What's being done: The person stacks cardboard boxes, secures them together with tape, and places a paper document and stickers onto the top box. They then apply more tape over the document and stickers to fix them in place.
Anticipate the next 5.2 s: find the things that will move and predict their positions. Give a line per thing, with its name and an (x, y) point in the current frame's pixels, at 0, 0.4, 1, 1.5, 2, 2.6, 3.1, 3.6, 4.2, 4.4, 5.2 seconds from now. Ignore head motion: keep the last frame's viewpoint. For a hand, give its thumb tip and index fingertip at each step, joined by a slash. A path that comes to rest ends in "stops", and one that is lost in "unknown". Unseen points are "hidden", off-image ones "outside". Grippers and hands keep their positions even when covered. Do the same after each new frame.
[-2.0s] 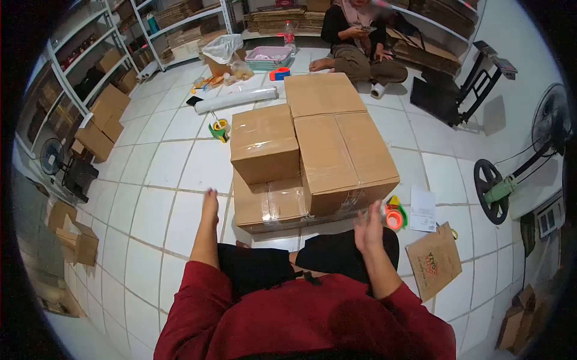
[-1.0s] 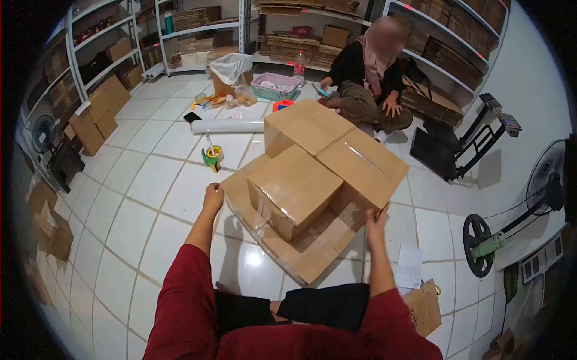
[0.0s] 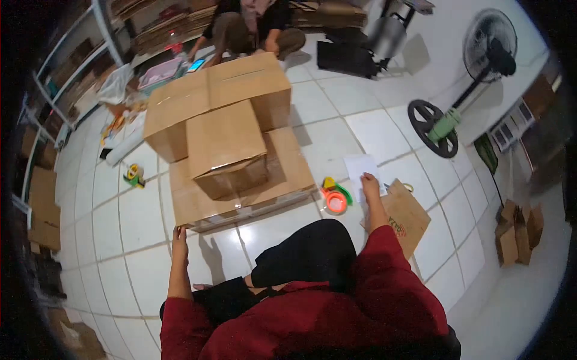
white paper document: (363, 175) (365, 178) (361, 174) (314, 156) (200, 246) (192, 238) (166, 116) (188, 90) (185, 95) (189, 94) (177, 99)
left hand: (183, 229)/(179, 224) (170, 278)/(166, 272) (195, 281)/(188, 272) (257, 266)/(233, 235) (187, 267)/(181, 250) (173, 254)/(182, 240) (155, 228)/(140, 214) (165, 225)/(157, 213) (166, 224)/(160, 214) stops
right hand: (359, 176)/(361, 175) (378, 190)/(388, 194) (357, 192)/(370, 194) (343, 191)/(333, 185) (229, 238)/(228, 203) (210, 240)/(208, 226) (178, 105)/(179, 96) (199, 79)/(201, 75) (196, 83)/(200, 82) (201, 82)/(206, 79) (169, 108)/(176, 91)

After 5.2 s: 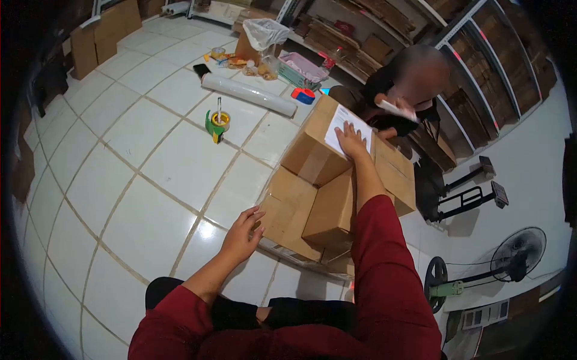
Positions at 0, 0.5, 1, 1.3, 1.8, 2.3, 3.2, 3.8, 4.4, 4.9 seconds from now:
red and white warning sticker: (398, 111) (392, 153) (392, 149) (389, 150) (391, 154) (394, 155) (394, 155) (394, 155) (394, 151) (390, 145)
left hand: (261, 229)/(262, 213) (262, 229)/(264, 215) (261, 229)/(262, 217) (260, 231)/(261, 219) (260, 227)/(262, 214) (242, 221)/(244, 209) (253, 306)/(249, 292) (257, 301)/(253, 287) (263, 288)/(256, 280) (271, 291)/(267, 282)
right hand: (336, 131)/(347, 122) (409, 158)/(410, 156) (389, 159)/(390, 156) (393, 152)/(394, 147) (379, 152)/(381, 146) (421, 255)/(418, 248) (368, 312)/(359, 311) (382, 285)/(381, 281) (389, 160)/(396, 149) (394, 155)/(394, 150)

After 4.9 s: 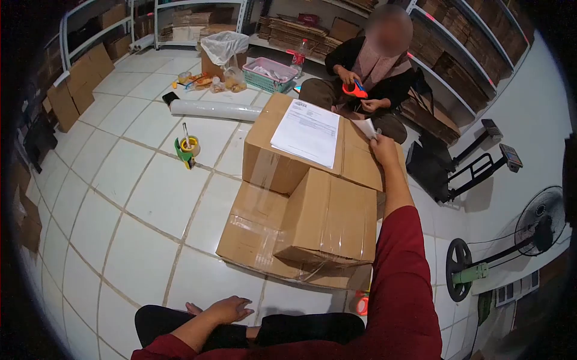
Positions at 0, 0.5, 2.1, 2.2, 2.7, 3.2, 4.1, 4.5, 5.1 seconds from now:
white paper document: (307, 132) (307, 132) (307, 132) (307, 132) (307, 132) (309, 131) (320, 110) (183, 135) (187, 258)
red and white warning sticker: (365, 129) (383, 135) (238, 302) (240, 309) (235, 309) stops
flat printed pizza-box cardboard: hidden hidden (394, 337) (398, 343) (475, 299) (464, 281) (459, 278) (455, 281) (425, 204)
left hand: (252, 313)/(250, 303) (250, 313)/(250, 304) (224, 290)/(221, 284) (233, 295)/(228, 284) (212, 263)/(199, 252) (287, 127)/(278, 122) (305, 103)/(300, 100) (157, 151)/(160, 145) (172, 255)/(164, 250)
right hand: (371, 140)/(372, 134) (384, 148)/(382, 139) (392, 356)/(390, 353) outside/(396, 356) (469, 331)/(478, 320) (474, 320)/(480, 306) (469, 310)/(474, 300) (471, 315)/(475, 306) (465, 253)/(463, 239)

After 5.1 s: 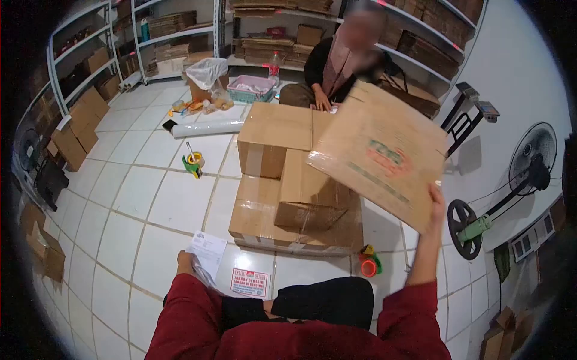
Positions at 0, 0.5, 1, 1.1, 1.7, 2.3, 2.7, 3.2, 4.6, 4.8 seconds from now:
flat printed pizza-box cardboard: (380, 155) (315, 140) stops
orange and green tape dispenser: (370, 262) hidden hidden hidden hidden (370, 262) (389, 244) (338, 232) (371, 123) (388, 134)
left hand: (193, 254)/(185, 251) (192, 255)/(189, 258) (193, 257)/(190, 260) (192, 256)/(189, 260) (184, 233)/(183, 235) (198, 236)/(190, 231) (334, 250)/(338, 251) (313, 222)/(317, 222) (261, 128)/(259, 119) unknown
right hand: (430, 187)/(426, 176) (352, 142)/(350, 145) (351, 146)/(359, 148) (352, 146)/(359, 148) (316, 156)/(323, 143) (376, 266)/(385, 253) (395, 254)/(405, 235) (350, 243)/(351, 214) (377, 132)/(367, 117) (394, 143)/(385, 130)

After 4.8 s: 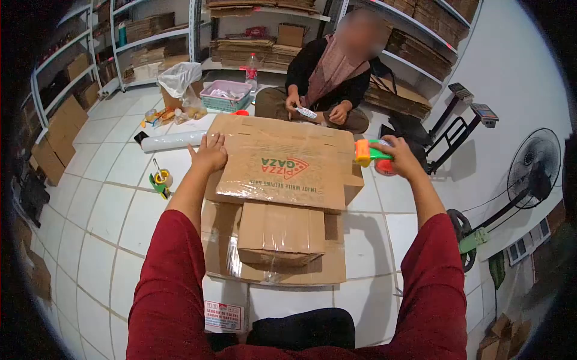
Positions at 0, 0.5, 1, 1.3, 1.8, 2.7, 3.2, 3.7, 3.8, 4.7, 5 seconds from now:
white paper document: (171, 287) (171, 287) (171, 287) (171, 287) (171, 287) (171, 287) (181, 281) (180, 283) (179, 284) (177, 286) (173, 287)
red and white warning sticker: (223, 316) (223, 316) (223, 316) (223, 316) (223, 316) (223, 316) (219, 313) (211, 247) (269, 179) (287, 167) (287, 175)
orange and green tape dispenser: (376, 155) (362, 145) (429, 209) (379, 297) (366, 309) stops
right hand: (383, 162)/(372, 146) (341, 151)/(337, 141) (436, 209)/(435, 205) (380, 295)/(383, 286) (370, 226)/(376, 208) (270, 280)/(272, 275) (228, 318)/(226, 301) (232, 236)/(237, 231) (284, 169)/(292, 165) (297, 161)/(304, 149) (261, 178)/(276, 159)

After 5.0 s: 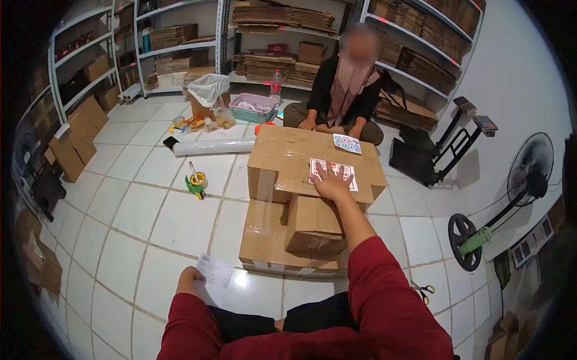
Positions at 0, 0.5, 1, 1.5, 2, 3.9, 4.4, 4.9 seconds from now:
white paper document: (213, 279) (192, 243) (274, 141) (290, 146) (280, 146) (285, 146) stops
red and white warning sticker: (333, 175) (336, 174) (336, 174) (336, 174) (336, 174) (352, 176) (334, 174) (331, 173)
left hand: (207, 281)/(199, 281) (187, 247)/(182, 242) (202, 214)/(196, 203) (211, 220)/(208, 214) (217, 222)/(215, 216) (367, 164)/(364, 153) (337, 196)/(329, 177) (331, 203)/(320, 179)
right hand: (310, 177)/(320, 163) (268, 270)/(265, 249) (286, 149)/(288, 148) (296, 145)/(304, 144) (263, 153)/(273, 139) (398, 341)/(411, 342) (413, 328)/(418, 327) (325, 177)/(329, 165)

